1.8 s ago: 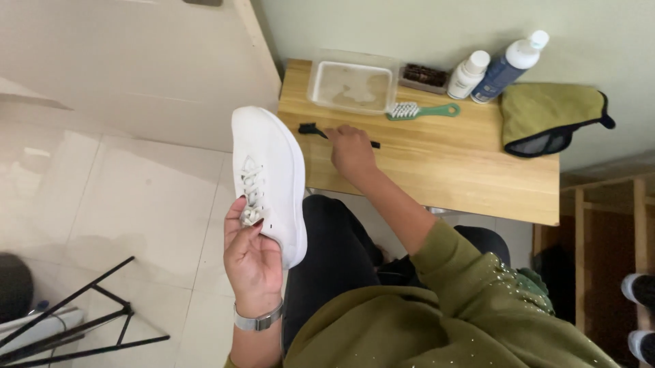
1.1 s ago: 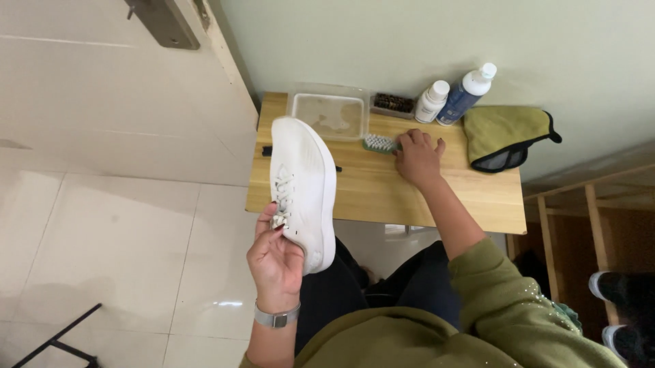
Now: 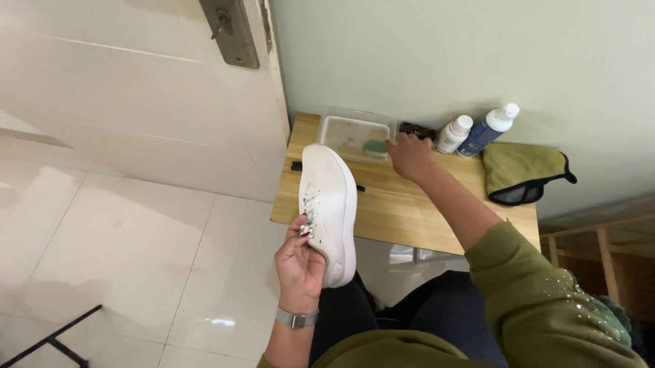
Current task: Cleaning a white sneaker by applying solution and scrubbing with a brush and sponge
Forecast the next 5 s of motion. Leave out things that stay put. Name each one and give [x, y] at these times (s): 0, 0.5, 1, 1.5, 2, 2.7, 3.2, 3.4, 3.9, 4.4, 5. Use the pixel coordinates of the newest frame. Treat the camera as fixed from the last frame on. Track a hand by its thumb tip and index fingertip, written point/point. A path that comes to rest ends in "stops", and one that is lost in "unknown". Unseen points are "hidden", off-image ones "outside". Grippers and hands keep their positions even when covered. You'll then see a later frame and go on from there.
white sneaker: [330, 213] [361, 223] [384, 235] [386, 221] [370, 218] [388, 229] [390, 225] [390, 227] [393, 228] [413, 215] [438, 214]
green scrub brush with white bristles: [389, 148] [388, 151] [402, 148] [398, 145] [385, 149] [401, 149] [404, 153] [401, 154] [431, 172] [470, 242] [462, 258]
left hand: [307, 237]/[302, 217] [332, 244]/[332, 224] [355, 246]/[357, 230] [359, 229]/[362, 214] [345, 231]/[346, 212] [361, 239]/[364, 219] [364, 237]/[366, 217] [362, 239]/[365, 219] [368, 249]/[371, 223] [407, 237]/[391, 217] [433, 232]/[412, 214]
right hand: [401, 156]/[387, 143] [399, 158]/[380, 155] [414, 157]/[399, 143] [407, 148]/[397, 138] [394, 162]/[393, 150] [412, 160]/[402, 148] [412, 165]/[404, 154] [411, 166]/[403, 155] [437, 183]/[433, 167] [471, 244]/[465, 243] [460, 257]/[462, 249]

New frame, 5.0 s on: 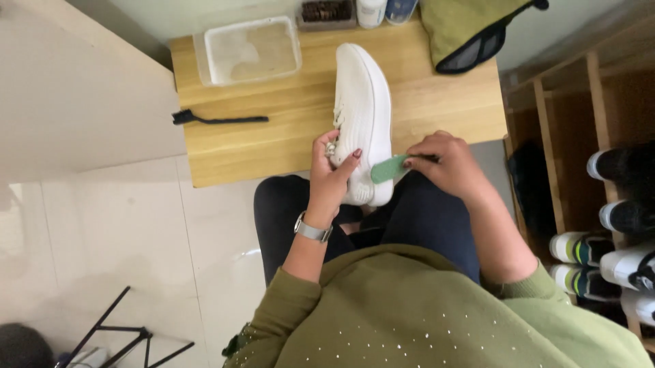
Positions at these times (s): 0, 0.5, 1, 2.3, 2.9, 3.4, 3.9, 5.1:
white sneaker: [363, 124] [366, 123] [372, 119] [391, 124] stops
green scrub brush with white bristles: [404, 164] [417, 134] [411, 144] [435, 134] [440, 130] [455, 115] [441, 127] [418, 157]
left hand: [360, 149]/[337, 131] [365, 151]/[344, 132] [365, 149]/[348, 124] [375, 161]/[370, 131] [373, 164]/[373, 131] [376, 166]/[376, 133] [379, 168]/[376, 136] [379, 171]/[369, 111]
right hand: [405, 161]/[405, 152] [423, 133]/[424, 129] [422, 142]/[421, 143] [441, 130]/[441, 129] [452, 124]/[447, 129] [461, 113]/[461, 112] [454, 122]/[450, 126] [421, 149]/[422, 148]

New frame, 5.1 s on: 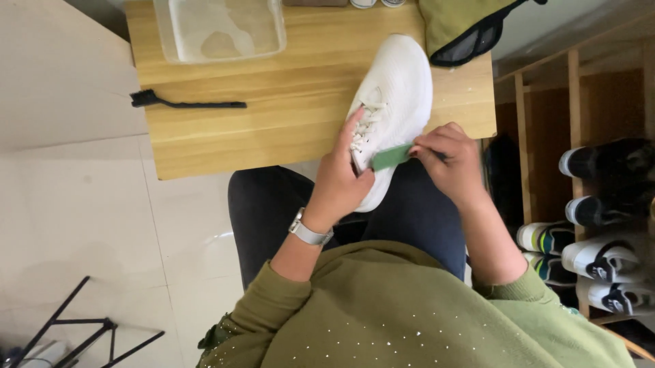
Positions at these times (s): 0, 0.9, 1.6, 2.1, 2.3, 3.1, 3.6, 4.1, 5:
white sneaker: [389, 120] [377, 122] [375, 121] [352, 95] [326, 94] [325, 90] [317, 88] [332, 102] [321, 97]
green scrub brush with white bristles: [407, 153] [392, 173] [399, 156] [411, 157] [407, 161] [397, 158] [406, 156] [389, 147] [401, 139]
left hand: [369, 171]/[361, 105] [361, 174]/[330, 97] [355, 164]/[334, 108] [360, 159]/[335, 128] [349, 163]/[322, 133] [348, 169]/[327, 140] [331, 160]/[301, 131] [331, 154]/[308, 130] [343, 138]/[306, 118]
right hand: [410, 145]/[412, 145] [397, 167]/[400, 172] [401, 155]/[406, 153] [410, 161]/[412, 169] [408, 161]/[406, 162] [392, 155]/[393, 158] [404, 153]/[406, 157] [388, 143]/[391, 148] [405, 135]/[406, 142]

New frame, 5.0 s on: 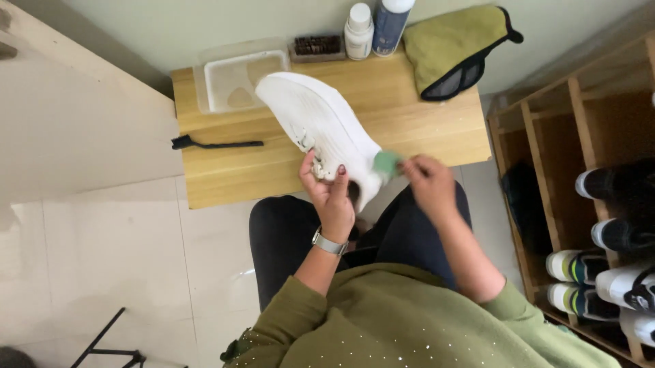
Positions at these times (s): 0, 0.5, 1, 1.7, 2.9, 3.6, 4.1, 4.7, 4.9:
white sneaker: [322, 133] [346, 134] [390, 161] [393, 164] [379, 139] [387, 141] stops
green scrub brush with white bristles: [400, 166] [413, 163] [412, 176] [410, 173] [424, 147] [418, 149] [432, 138] [414, 152] [411, 147]
left hand: [342, 166]/[311, 151] [363, 176]/[327, 151] [367, 186]/[373, 137] [375, 184]/[392, 132] [365, 183]/[387, 127] [366, 187]/[399, 130] stops
right hand: [403, 162]/[405, 169] [412, 159]/[415, 166] [407, 177]/[425, 169] [407, 177]/[425, 164] [416, 149]/[432, 146] [410, 150]/[426, 147] [426, 141]/[447, 141] [405, 153]/[424, 150] [405, 151]/[428, 150]

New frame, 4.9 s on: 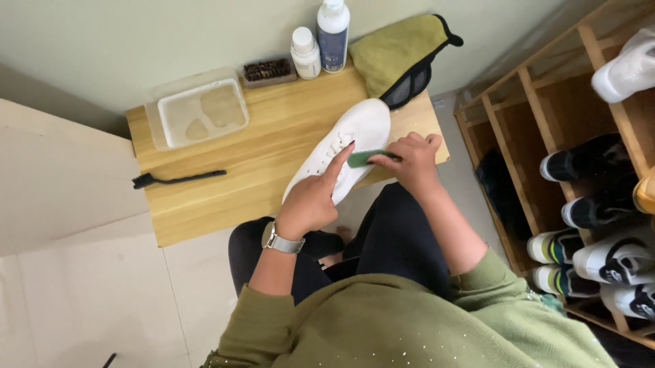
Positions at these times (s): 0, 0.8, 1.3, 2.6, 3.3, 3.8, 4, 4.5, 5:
green scrub brush with white bristles: [374, 156] [403, 126] [407, 126] [379, 147] [380, 145] [392, 149] [416, 129] [418, 137] [412, 145]
right hand: [368, 161]/[390, 157] [396, 125]/[414, 128] [400, 124]/[415, 128] [371, 150]/[386, 145] [376, 148]/[388, 143] [390, 141]/[398, 145] [408, 127]/[425, 129] [413, 138]/[426, 137] [404, 146]/[422, 144]

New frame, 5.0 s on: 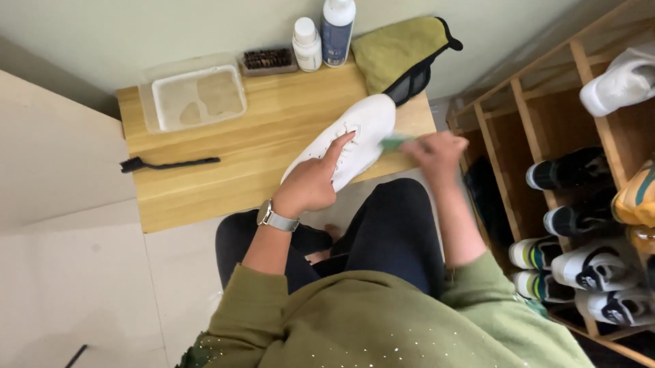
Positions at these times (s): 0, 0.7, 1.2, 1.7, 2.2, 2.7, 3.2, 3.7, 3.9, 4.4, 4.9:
green scrub brush with white bristles: [407, 144] [379, 161] [372, 165] [381, 146] [401, 130] [412, 130] [392, 142] [369, 162] [406, 131] [393, 148] [376, 167]
left hand: [331, 189]/[351, 135] [325, 166]/[344, 124] [329, 168]/[343, 131] [331, 170]/[341, 133] [330, 169]/[341, 131] [330, 170]/[342, 134] [329, 170]/[341, 134] [329, 169]/[341, 134] [330, 169]/[341, 134] [289, 168]/[305, 143] [332, 194]/[275, 149]
right hand: [400, 145]/[417, 143] [376, 162]/[395, 158] [367, 167]/[384, 163] [378, 145]/[393, 147] [399, 134]/[413, 134] [403, 129]/[418, 131] [386, 144]/[402, 144] [363, 166]/[376, 162] [399, 134]/[412, 136] [387, 150]/[400, 156] [369, 173]/[380, 173]

